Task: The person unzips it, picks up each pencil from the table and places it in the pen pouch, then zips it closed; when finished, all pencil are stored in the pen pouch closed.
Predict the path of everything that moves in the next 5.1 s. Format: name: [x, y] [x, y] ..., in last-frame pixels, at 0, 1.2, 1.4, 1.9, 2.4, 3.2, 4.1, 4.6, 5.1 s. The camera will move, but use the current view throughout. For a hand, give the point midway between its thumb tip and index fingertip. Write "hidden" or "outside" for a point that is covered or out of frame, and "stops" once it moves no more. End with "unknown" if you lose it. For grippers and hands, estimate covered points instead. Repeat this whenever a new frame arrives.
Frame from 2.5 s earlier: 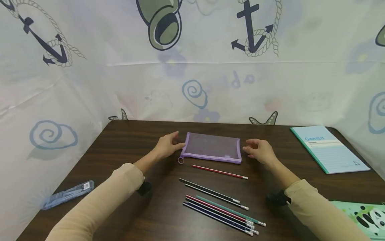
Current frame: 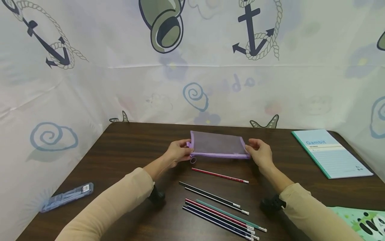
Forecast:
purple mesh zipper pouch: [218, 145] [228, 142] [228, 143] [226, 143] [223, 143] [210, 142] [210, 143] [210, 145] [213, 138]
left hand: [188, 145] [200, 144] [201, 144] [199, 144] [196, 146] [180, 146] [178, 145] [178, 144] [176, 140]
right hand: [241, 144] [203, 161] [203, 161] [207, 158] [210, 157] [237, 149] [238, 145] stops

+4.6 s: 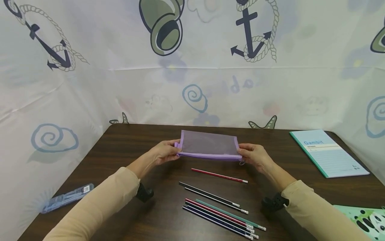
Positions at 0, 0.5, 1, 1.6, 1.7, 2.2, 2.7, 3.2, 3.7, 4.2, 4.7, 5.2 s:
purple mesh zipper pouch: [209, 145] [212, 139] [212, 137] [211, 139] [211, 138] [207, 139] [208, 138] [214, 143] [215, 144] [219, 146] [221, 146] [223, 146]
left hand: [177, 145] [175, 141] [200, 149] [206, 147] [206, 146] [205, 146] [210, 147] [210, 149] [207, 155] [209, 157] [209, 168] [210, 172]
right hand: [233, 148] [235, 146] [233, 146] [229, 150] [229, 149] [227, 144] [213, 149] [218, 144] [226, 140] [226, 143] [230, 143] [232, 144]

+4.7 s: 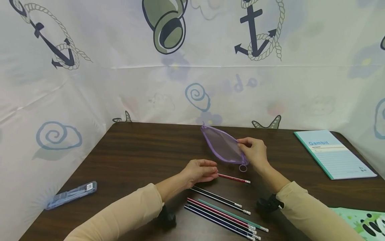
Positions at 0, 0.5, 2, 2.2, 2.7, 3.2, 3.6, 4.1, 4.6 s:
red pencil: [224, 175] [223, 176] [211, 176] [201, 168] [196, 167] [198, 160] [213, 160] [217, 152] [218, 155]
left hand: [211, 167] [212, 172] [199, 162] [194, 159] [192, 161] [193, 154] [208, 153] [208, 144] [208, 145]
right hand: [233, 143] [234, 143] [234, 144] [233, 144] [232, 144] [231, 144] [228, 145] [222, 151] [220, 153]

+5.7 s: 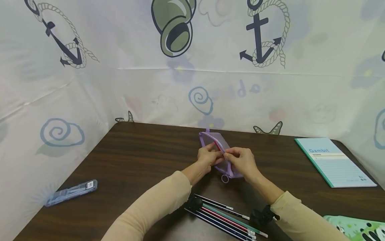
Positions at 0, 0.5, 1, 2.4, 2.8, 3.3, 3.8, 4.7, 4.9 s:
purple mesh zipper pouch: [221, 153] [221, 152] [224, 152] [225, 153] [226, 152] [227, 153] stops
black pencil: [206, 199] [206, 199] [206, 199] [206, 199] [203, 198] [203, 197] [203, 197] [200, 181] [201, 174]
left hand: [214, 147] [215, 152] [210, 178] [201, 197] [201, 197] [200, 196] [200, 196] [199, 180] [201, 170]
right hand: [219, 154] [222, 151] [225, 152] [227, 152] [228, 153] stops

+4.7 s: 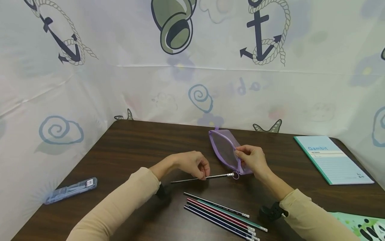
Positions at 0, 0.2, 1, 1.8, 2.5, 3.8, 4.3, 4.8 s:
black pencil: [202, 178] [202, 171] [218, 160] [226, 165] hidden hidden hidden hidden
left hand: [199, 178] [201, 168] [213, 152] [218, 152] [217, 151] [210, 201] [210, 199] [209, 196]
right hand: [230, 151] [231, 151] [225, 154] [222, 156] [221, 155] [232, 152] stops

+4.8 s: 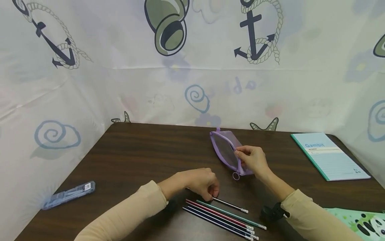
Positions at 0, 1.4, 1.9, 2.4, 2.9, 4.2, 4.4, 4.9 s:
black pencil: [217, 199] [219, 155] [225, 158] [228, 161] hidden hidden hidden hidden
green pencil: [232, 214] [232, 214] [232, 214] [232, 214] [232, 214] [232, 214] [232, 214] [221, 199]
left hand: [207, 197] [213, 151] [218, 151] [221, 154] [220, 154] [222, 209] [221, 209] [212, 197]
right hand: [231, 151] [228, 152] [224, 154] [224, 156] [222, 155] [229, 153] stops

